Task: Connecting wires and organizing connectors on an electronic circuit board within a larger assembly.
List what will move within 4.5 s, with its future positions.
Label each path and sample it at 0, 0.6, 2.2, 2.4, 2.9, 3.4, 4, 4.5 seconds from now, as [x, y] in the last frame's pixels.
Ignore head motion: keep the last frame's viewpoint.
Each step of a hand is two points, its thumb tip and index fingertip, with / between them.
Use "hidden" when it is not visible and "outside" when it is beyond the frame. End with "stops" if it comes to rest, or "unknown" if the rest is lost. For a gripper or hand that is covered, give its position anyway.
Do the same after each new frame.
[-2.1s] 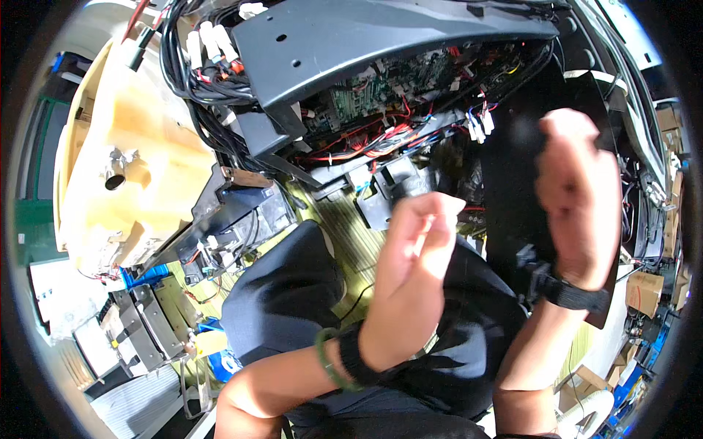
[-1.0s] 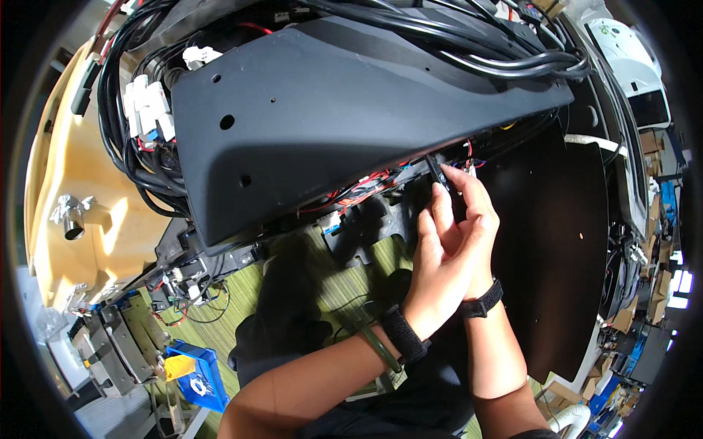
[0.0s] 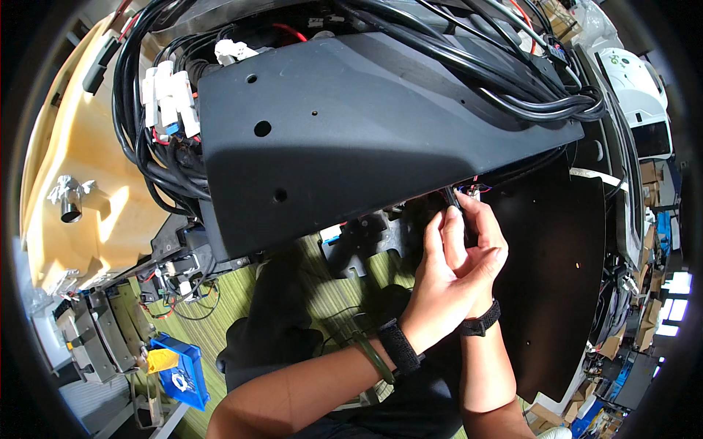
black tweezers: [455, 204] [429, 217] [434, 213] [430, 208] [424, 210] [425, 217] [416, 215] [415, 213]
left hand: [494, 256]/[452, 209] [480, 253]/[443, 221] [494, 268]/[453, 226] [490, 264]/[449, 221] [485, 263]/[448, 227] [486, 267]/[450, 232] [480, 260]/[441, 226] [477, 261]/[438, 227]
right hand: [449, 216]/[456, 199] [426, 227]/[432, 202] [432, 227]/[439, 198] [428, 224]/[434, 193] [423, 226]/[429, 196] [425, 232]/[430, 204] [416, 227]/[420, 200] [413, 229]/[417, 197]

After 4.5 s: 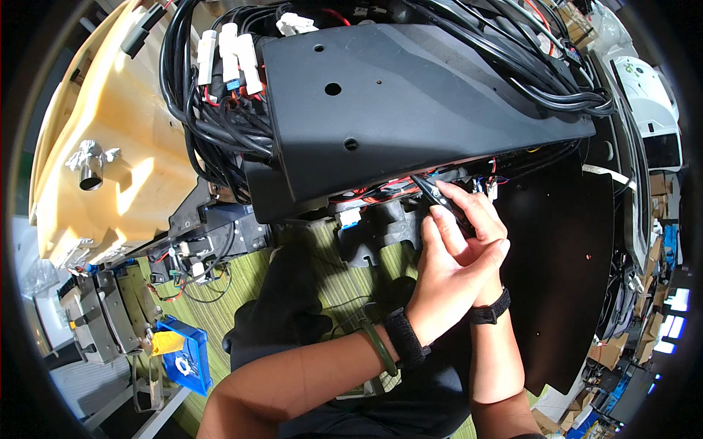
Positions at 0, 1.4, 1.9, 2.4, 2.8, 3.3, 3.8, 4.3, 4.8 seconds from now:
black tweezers: [438, 198] [421, 195] [423, 197] [407, 205] [401, 204] [403, 201] stops
left hand: [495, 248]/[459, 214] [482, 243]/[451, 215] [485, 241]/[458, 210] [466, 247]/[449, 218] [456, 242]/[446, 215] [453, 236]/[442, 208] [457, 231]/[442, 211] [454, 235]/[440, 210] [454, 240]/[442, 210]
right hand: [436, 214]/[441, 182] [425, 215]/[428, 185] [421, 213]/[425, 183] [410, 224]/[415, 199] [407, 222]/[414, 191] [405, 219]/[416, 198] stops

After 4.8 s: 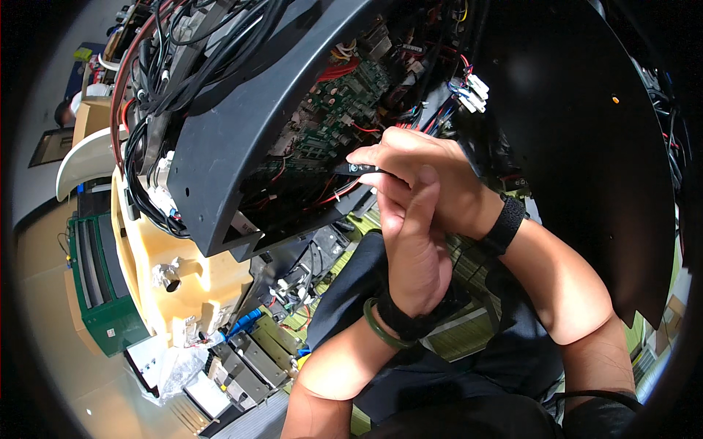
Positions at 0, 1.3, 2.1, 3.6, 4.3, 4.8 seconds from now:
right hand: [381, 182]/[367, 161] [374, 183]/[366, 159] [370, 185]/[365, 164] [379, 179]/[354, 156] stops

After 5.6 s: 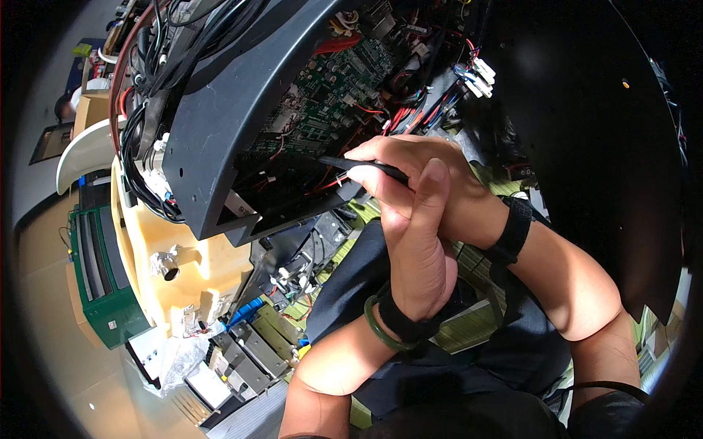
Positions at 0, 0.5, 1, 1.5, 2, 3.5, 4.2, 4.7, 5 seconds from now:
black tweezers: [362, 165] [359, 169] [353, 172] [335, 172] [343, 177] [331, 180] [324, 181] [318, 184] [329, 175]
left hand: [421, 165]/[421, 144] [424, 176]/[414, 147] [415, 190]/[419, 161] [395, 204]/[385, 166] [420, 218]/[396, 168] [417, 214]/[389, 171] [405, 217]/[386, 175] [394, 214]/[379, 173] [369, 203]/[355, 167]
right hand: [366, 184]/[359, 164] [363, 190]/[354, 159] [353, 187]/[361, 171] [341, 186]/[348, 171] [360, 202]/[345, 159] [350, 203]/[329, 162] [345, 204]/[321, 164] [341, 206]/[316, 166] [345, 200]/[321, 157]

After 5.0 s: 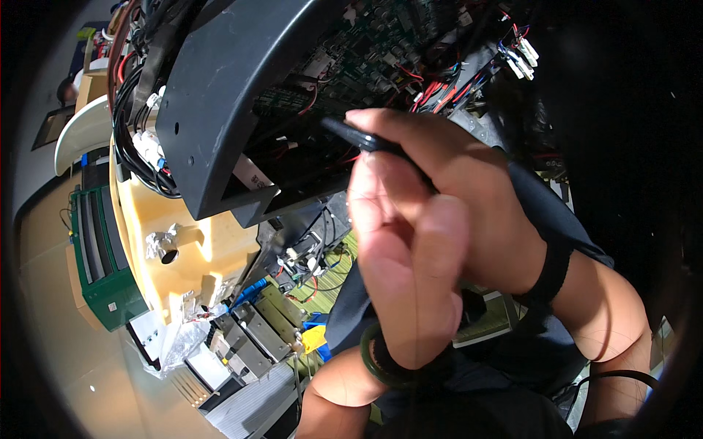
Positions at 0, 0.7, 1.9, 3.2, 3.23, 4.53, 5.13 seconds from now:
black tweezers: [370, 142] [371, 145] [374, 148] [381, 152] [382, 152] [394, 141] [395, 141]
left hand: [424, 179]/[398, 136] [156, 260]/[131, 231] [212, 196]/[192, 174] [206, 194]/[194, 170] [207, 193]/[194, 170] [199, 186]/[203, 169] [205, 189]/[197, 166]
right hand: [388, 174]/[361, 119] [389, 162]/[364, 117] [388, 164]/[365, 126] [392, 167]/[376, 132] [392, 165]/[379, 133] [399, 150]/[396, 126] [400, 150]/[397, 127]

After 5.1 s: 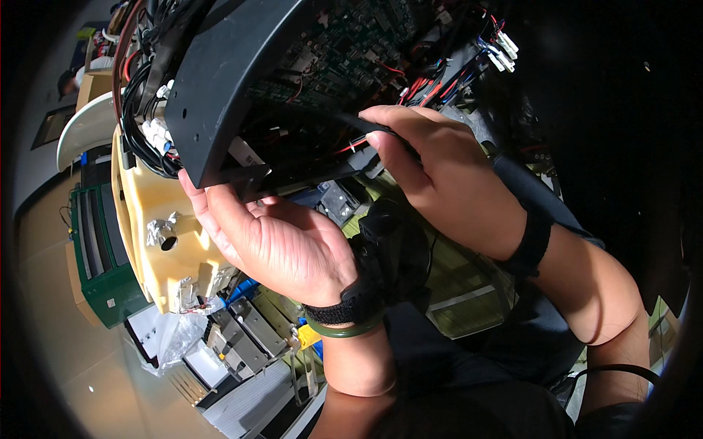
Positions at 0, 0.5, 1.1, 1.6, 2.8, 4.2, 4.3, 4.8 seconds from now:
black tweezers: [375, 128] [370, 132] [373, 133] [373, 132] [376, 134] [398, 111] [402, 103] [482, 52]
right hand: [378, 136]/[377, 116] [380, 142]/[368, 118] [378, 141]/[377, 121] [380, 139]/[378, 122] [382, 145]/[379, 121] [404, 125]/[393, 94] [406, 117]/[401, 88] [489, 62]/[481, 40]

